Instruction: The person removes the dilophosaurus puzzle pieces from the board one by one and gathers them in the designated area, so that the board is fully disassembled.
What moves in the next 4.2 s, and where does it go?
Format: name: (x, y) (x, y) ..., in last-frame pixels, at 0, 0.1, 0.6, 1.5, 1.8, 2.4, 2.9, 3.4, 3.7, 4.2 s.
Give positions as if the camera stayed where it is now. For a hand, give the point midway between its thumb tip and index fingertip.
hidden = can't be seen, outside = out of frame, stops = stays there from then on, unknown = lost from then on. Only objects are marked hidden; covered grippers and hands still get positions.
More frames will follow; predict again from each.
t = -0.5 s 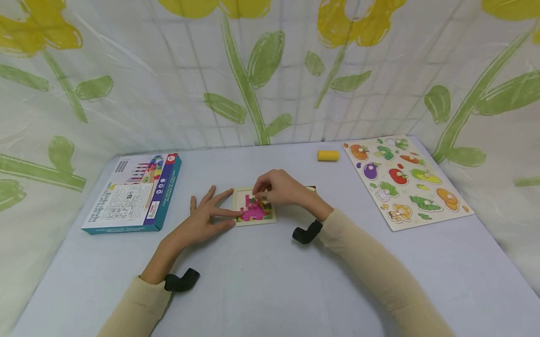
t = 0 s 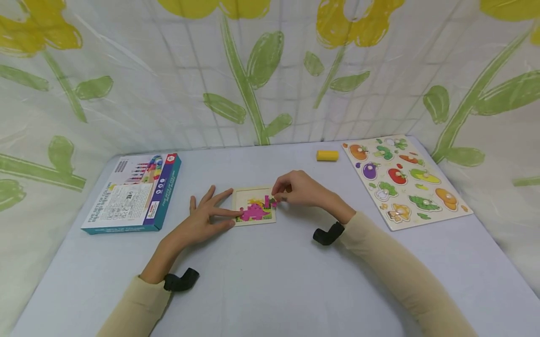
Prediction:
pink and green puzzle edge piece: (270, 201) (274, 201) (284, 203) stops
right hand: (272, 199) (275, 199) (284, 201) (282, 201) (282, 201) (281, 207) (283, 208) (277, 204) (264, 200) (252, 201)

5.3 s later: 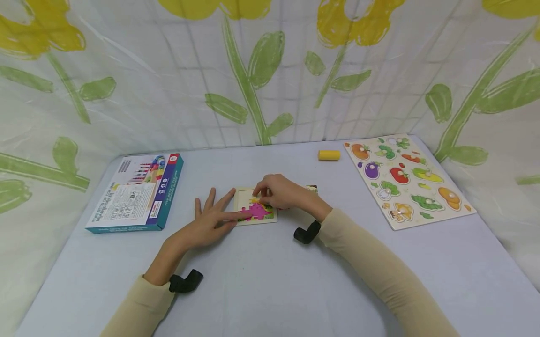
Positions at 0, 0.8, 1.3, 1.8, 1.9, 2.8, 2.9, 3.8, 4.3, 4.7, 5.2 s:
pink and yellow puzzle piece: (256, 204) (257, 203) (259, 201) (275, 200) (280, 200) (299, 202) stops
right hand: (253, 200) (252, 197) (255, 194) (273, 192) (278, 192) (298, 196) (298, 196) (296, 196) (295, 195) (282, 198) (261, 203)

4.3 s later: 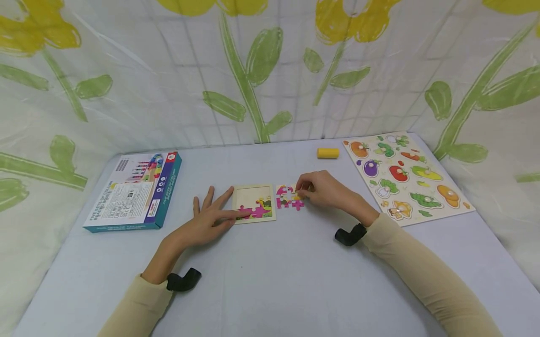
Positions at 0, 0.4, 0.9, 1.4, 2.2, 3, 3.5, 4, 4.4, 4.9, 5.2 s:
yellow and green puzzle edge piece: (265, 201) (265, 201) (265, 201) (263, 202) (263, 201) (264, 201) (264, 200) (277, 199) (294, 197) (310, 199) (311, 200)
right hand: (294, 194) (281, 196) (260, 202) (258, 204) (259, 204) (259, 200) (260, 197) (272, 194) (291, 193) (306, 195) (308, 197)

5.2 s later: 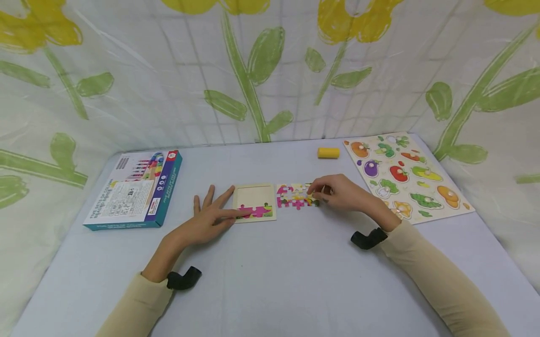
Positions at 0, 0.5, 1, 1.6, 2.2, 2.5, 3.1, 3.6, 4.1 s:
right hand: (309, 196) (308, 197) (310, 197) (308, 198) (308, 198) (308, 198) (294, 198) (258, 207) (242, 209)

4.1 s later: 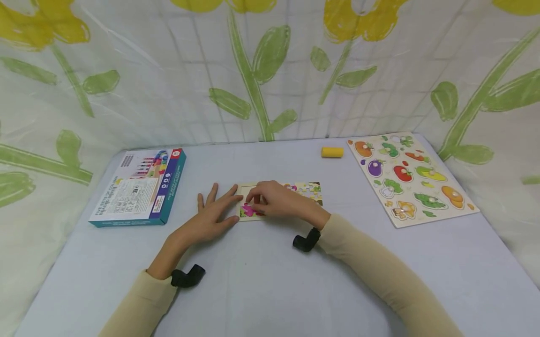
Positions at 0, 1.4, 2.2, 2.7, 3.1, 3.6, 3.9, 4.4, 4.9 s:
pink and green puzzle corner piece: (247, 212) (249, 209) (263, 204) (286, 210) (289, 214) stops
right hand: (246, 208) (243, 206) (261, 197) (283, 205) (285, 210) (284, 209) (285, 210) (275, 205) (260, 209)

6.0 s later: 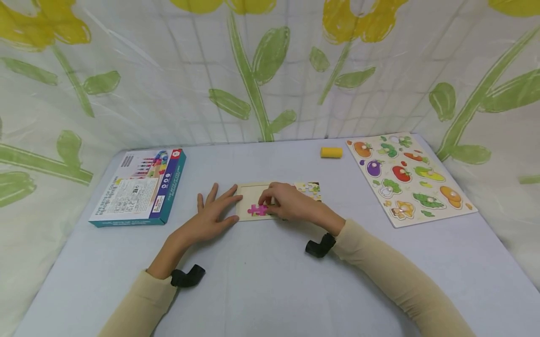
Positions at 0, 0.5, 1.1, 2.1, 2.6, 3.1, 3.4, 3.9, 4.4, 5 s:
mostly pink puzzle piece: (259, 211) (259, 211) (275, 207) (301, 213) (301, 213) (301, 213) (300, 213) (300, 215) hidden hidden
right hand: (259, 209) (257, 208) (281, 204) (303, 211) (303, 211) (303, 211) (301, 211) (282, 207) (265, 209) (267, 205)

